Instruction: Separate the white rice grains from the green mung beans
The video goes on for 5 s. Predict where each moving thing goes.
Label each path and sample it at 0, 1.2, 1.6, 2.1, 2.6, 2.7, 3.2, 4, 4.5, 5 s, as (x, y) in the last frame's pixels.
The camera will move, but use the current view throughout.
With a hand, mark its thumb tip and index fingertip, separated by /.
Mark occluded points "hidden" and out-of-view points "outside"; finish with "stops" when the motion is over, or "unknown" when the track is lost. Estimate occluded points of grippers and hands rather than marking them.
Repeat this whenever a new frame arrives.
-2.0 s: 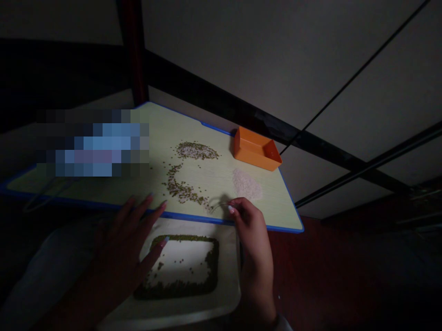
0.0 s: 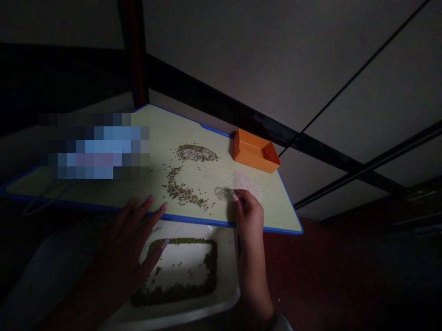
small clear plastic scoop: (224, 193) (223, 202) (223, 204) (222, 203) (225, 206) (225, 206) (222, 206) (223, 202) stops
right hand: (236, 198)/(231, 194) (238, 203)/(228, 197) (237, 205)/(228, 200) (237, 204)/(228, 201) (239, 208)/(230, 202) (239, 208)/(230, 202) (236, 207)/(228, 203) (237, 203)/(231, 201) stops

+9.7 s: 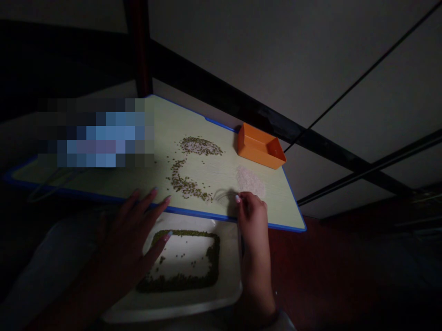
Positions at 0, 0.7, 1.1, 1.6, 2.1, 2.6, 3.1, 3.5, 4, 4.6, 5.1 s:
small clear plastic scoop: (225, 196) (224, 196) (227, 195) (225, 195) (225, 193) (236, 186) (229, 184) (213, 187) (219, 197) (224, 193) (228, 196)
right hand: (239, 198)/(235, 198) (239, 199)/(234, 200) (241, 200)/(236, 200) (239, 199)/(233, 200) (237, 196)/(234, 198) (245, 191)/(245, 199) (240, 191)/(237, 195) (222, 192)/(218, 191) (227, 199)/(222, 201) (242, 197)/(236, 198) (243, 201)/(238, 201)

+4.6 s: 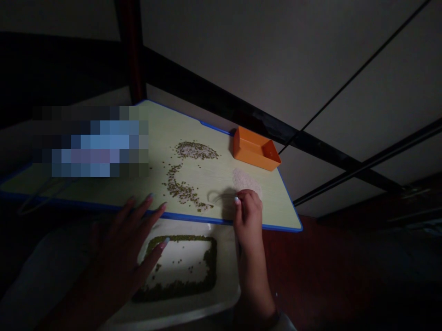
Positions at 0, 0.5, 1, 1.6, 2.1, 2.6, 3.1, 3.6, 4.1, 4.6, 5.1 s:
small clear plastic scoop: (221, 197) (225, 200) (220, 196) (220, 201) (222, 204) (222, 204) (218, 202) (220, 205) stops
right hand: (239, 200)/(233, 201) (240, 204)/(235, 204) (235, 200)/(231, 204) (236, 203)/(232, 204) (238, 206)/(233, 206) (238, 205)/(234, 207) (235, 202)/(232, 208) (237, 206)/(234, 210) stops

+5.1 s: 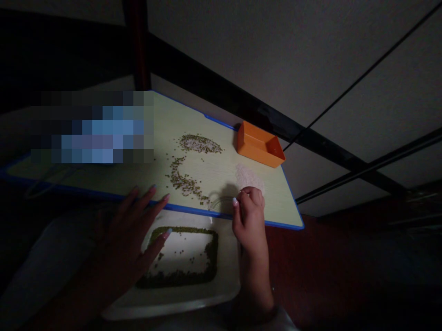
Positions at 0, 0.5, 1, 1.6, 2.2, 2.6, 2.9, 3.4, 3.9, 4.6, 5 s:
small clear plastic scoop: (220, 200) (220, 200) (217, 203) (218, 197) (231, 191) (233, 193) (233, 192) (229, 196) (228, 198) stops
right hand: (237, 202)/(233, 205) (237, 202)/(233, 206) (233, 204)/(230, 207) (235, 201)/(232, 207) (246, 197)/(242, 207) (246, 198)/(243, 208) (248, 198)/(246, 209) (245, 202)/(242, 213) (242, 203)/(240, 214) stops

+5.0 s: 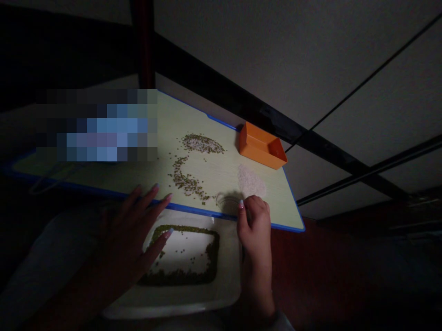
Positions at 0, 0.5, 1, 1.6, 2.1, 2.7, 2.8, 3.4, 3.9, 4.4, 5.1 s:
small clear plastic scoop: (228, 200) (227, 196) (225, 195) (224, 195) (243, 187) (225, 189) (223, 191) (223, 197) (220, 196) (218, 193) (214, 192)
right hand: (242, 205)/(241, 217) (241, 200)/(239, 212) (239, 199)/(239, 212) (238, 198)/(236, 210) (253, 191)/(248, 199) (240, 193)/(235, 200) (239, 194)/(234, 201) (239, 198)/(233, 204) (237, 198)/(231, 203) (234, 196)/(230, 202) (229, 195)/(225, 202)

